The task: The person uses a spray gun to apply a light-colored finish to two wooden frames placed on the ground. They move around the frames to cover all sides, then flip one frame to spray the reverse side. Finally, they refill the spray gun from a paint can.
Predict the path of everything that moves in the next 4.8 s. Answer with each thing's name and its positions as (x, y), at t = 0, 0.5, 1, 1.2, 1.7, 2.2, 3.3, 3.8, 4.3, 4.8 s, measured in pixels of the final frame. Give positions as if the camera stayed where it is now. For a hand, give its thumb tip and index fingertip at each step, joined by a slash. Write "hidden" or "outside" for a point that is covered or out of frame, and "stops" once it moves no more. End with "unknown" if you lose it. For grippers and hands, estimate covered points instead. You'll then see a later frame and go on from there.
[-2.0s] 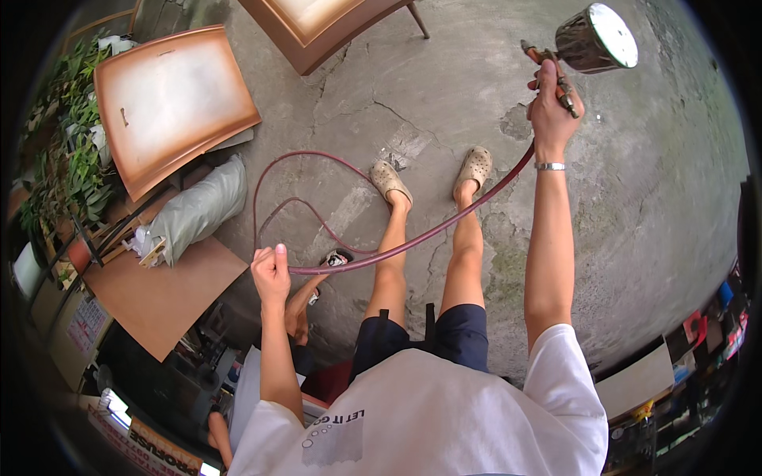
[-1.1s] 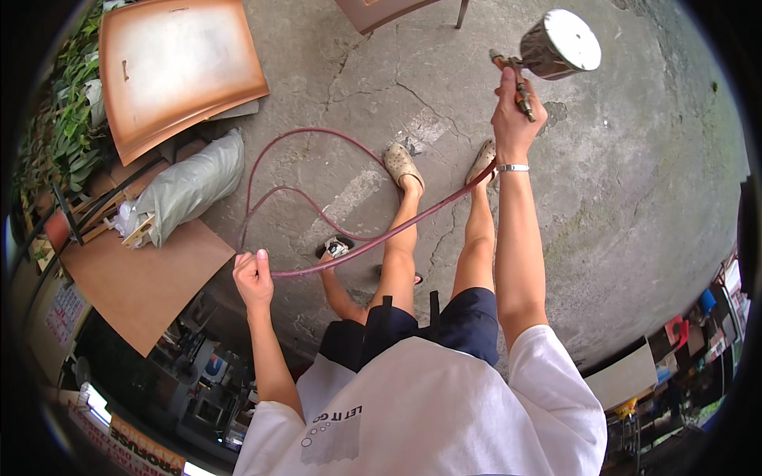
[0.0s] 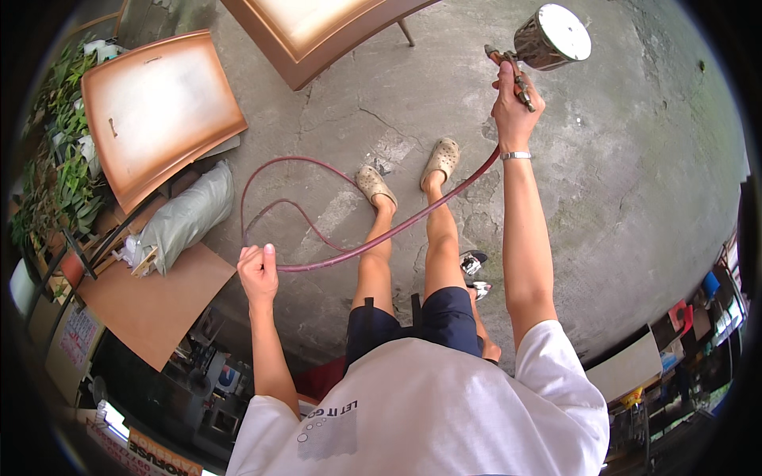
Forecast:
metal spray gun with paint cup: (532, 51) (618, 55) (598, 40) (637, 49) (425, 109) (410, 102) (568, 40) (584, 54) (358, 153) (504, 54)
dark red air hose: (281, 268) (298, 248) (293, 254) (294, 254) (239, 283) (229, 287) (276, 260) (287, 255) (236, 287) (266, 263)
left hand: (270, 244)/(265, 266) (286, 222)/(280, 246) (281, 225)/(274, 250) (281, 233)/(278, 256) (216, 261)/(232, 275) (208, 268)/(223, 280) (255, 242)/(267, 261) (268, 233)/(277, 255) (209, 262)/(224, 278) (246, 241)/(256, 260)
right hand: (501, 65)/(505, 64) (590, 52)/(584, 47) (567, 47)/(563, 43) (606, 35)/(596, 32) (389, 147)/(397, 145) (376, 135)/(385, 127) (534, 45)/(533, 43) (554, 51)/(552, 47) (340, 186)/(349, 185) (476, 66)/(477, 64)

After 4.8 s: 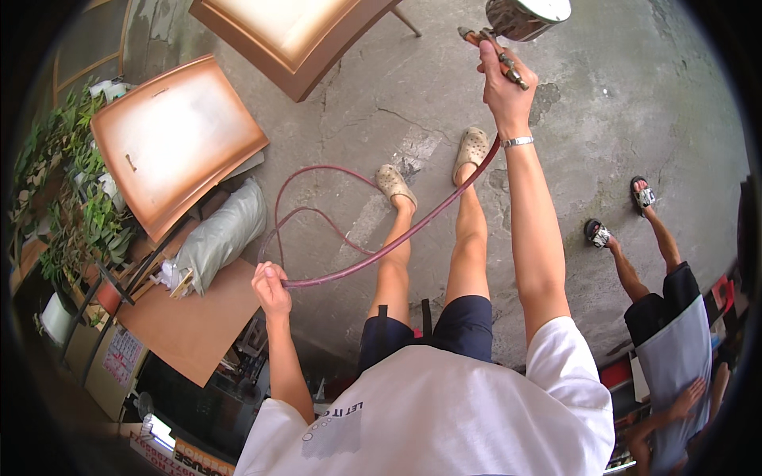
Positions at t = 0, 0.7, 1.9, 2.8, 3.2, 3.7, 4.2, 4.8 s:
metal spray gun with paint cup: (510, 26) (562, 22) outside (333, 186) hidden hidden hidden hidden
dark red air hose: (292, 283) (301, 277) (329, 263) (268, 302) (325, 274) (469, 189) (589, 81) (635, 24)
left hand: (267, 264)/(282, 280) (278, 257)/(292, 275) (306, 245)/(318, 267) (246, 276)/(258, 291) (322, 254)/(314, 265) (500, 208)/(454, 188) (615, 88)/(567, 85) (657, 25)/(632, 33)
right hand: (481, 45)/(483, 43) (533, 30)/(532, 25) outside (323, 239)/(335, 224) unknown

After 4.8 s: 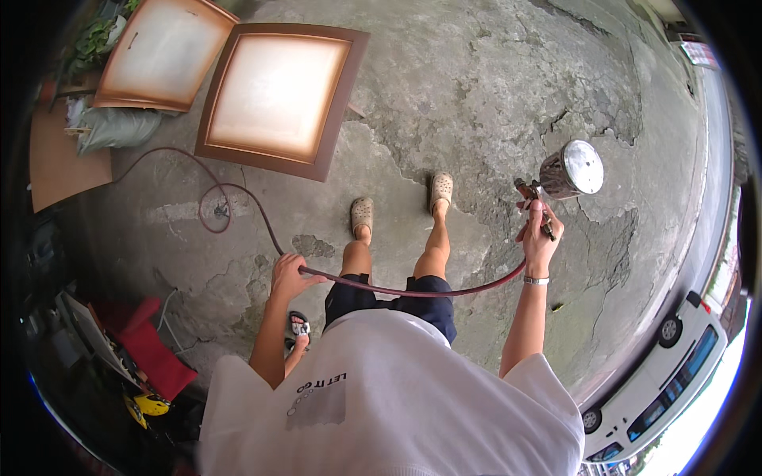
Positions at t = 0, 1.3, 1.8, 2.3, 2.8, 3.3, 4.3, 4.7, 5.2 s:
metal spray gun with paint cup: (558, 180) (422, 93) (392, 192) (414, 122) (388, 182) (411, 92) (407, 100) (413, 68) (435, 59)
dark red air hose: (307, 270) (340, 288) (334, 322) (339, 320) (335, 325) (346, 294) (358, 272) (360, 262) (360, 263)
left hand: (325, 280)/(299, 271) (357, 286)/(337, 294) (351, 321)/(330, 328) (354, 317)/(337, 326) (352, 322)/(333, 331) (364, 289)/(343, 300) (345, 254)/(343, 273) (348, 248)/(347, 266) (351, 250)/(349, 268)
right hand: (537, 200)/(528, 196) (417, 105)/(417, 107) (396, 218)/(397, 215) (401, 123)/(402, 125) (389, 208)/(391, 207) (403, 98)/(404, 99) (404, 122)/(405, 125) (406, 75)/(405, 80) (422, 52)/(416, 59)

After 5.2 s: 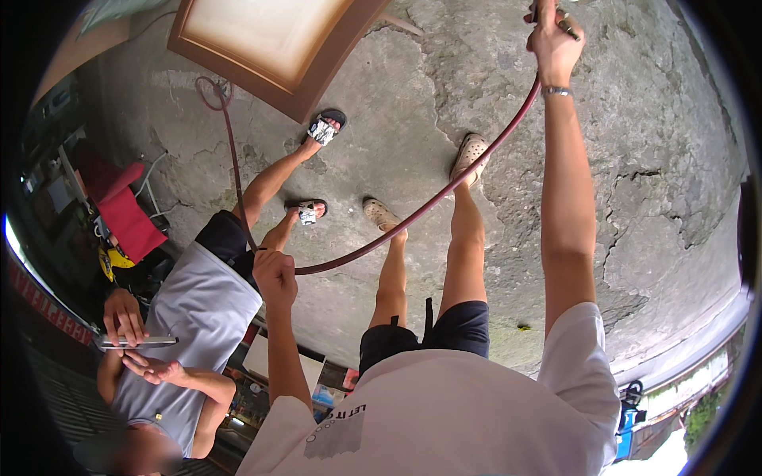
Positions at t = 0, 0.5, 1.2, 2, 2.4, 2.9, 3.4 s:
metal spray gun with paint cup: (561, 19) (401, 141) (506, 137) (513, 153) (568, 134) (610, 100) (445, 118)
dark red air hose: (299, 271) (286, 303) (298, 306) (300, 304) (297, 301) (292, 300) (282, 306)
left hand: (292, 253)/(286, 269) (277, 276)/(271, 293) (290, 284)/(285, 299) (293, 280)/(286, 296) (290, 279)/(284, 295) (284, 280)/(278, 297) (275, 283)/(269, 300)
right hand: outside (384, 184)/(392, 178) (471, 172)/(473, 150) (475, 183)/(474, 164) (532, 158)/(528, 142) (572, 106)/(548, 105) (413, 160)/(422, 149)

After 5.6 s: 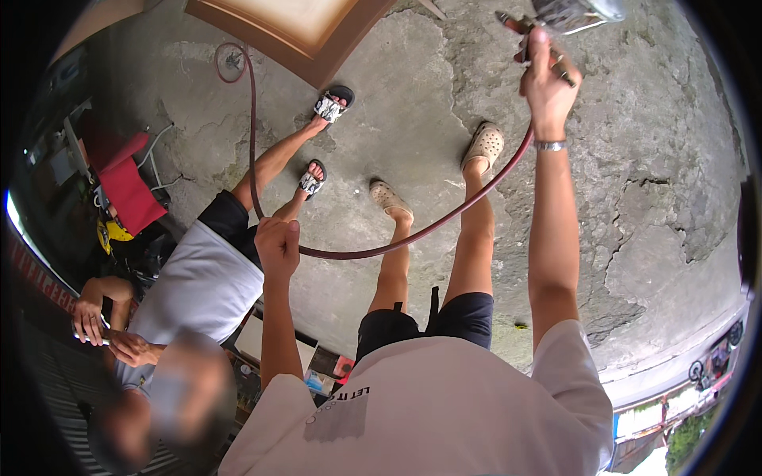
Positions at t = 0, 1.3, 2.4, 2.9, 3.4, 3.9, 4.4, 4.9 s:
metal spray gun with paint cup: (558, 20) (621, 9) (434, 86) outside hidden (384, 127) hidden hidden
dark red air hose: (304, 251) (334, 229) (293, 266) (305, 266) (342, 244) (307, 275) (370, 236) (315, 265)
left hand: (294, 222)/(290, 241) (327, 203)/(317, 228) (282, 234)/(279, 253) (294, 237)/(289, 259) (336, 224)/(330, 244) (302, 246)/(294, 268) (369, 240)/(357, 245) (317, 255)/(306, 263)
right hand: (530, 29)/(524, 36) outside (414, 126)/(423, 127) (512, 13)/(514, 29) unknown

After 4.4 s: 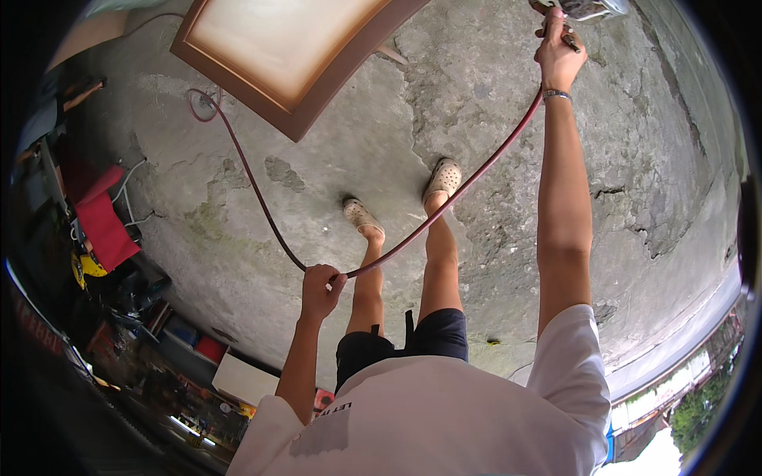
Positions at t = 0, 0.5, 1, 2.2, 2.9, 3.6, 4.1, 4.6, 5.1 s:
metal spray gun with paint cup: (580, 13) (661, 136) hidden hidden hidden hidden hidden (126, 17) hidden
dark red air hose: (345, 275) (297, 304) (139, 219) (115, 5) hidden hidden hidden hidden hidden
left hand: (345, 278)/(334, 283) (297, 294)/(287, 302) (136, 207)/(134, 210) outside unknown
right hand: (553, 11)/(538, 28) (613, 149)/(588, 121) unknown

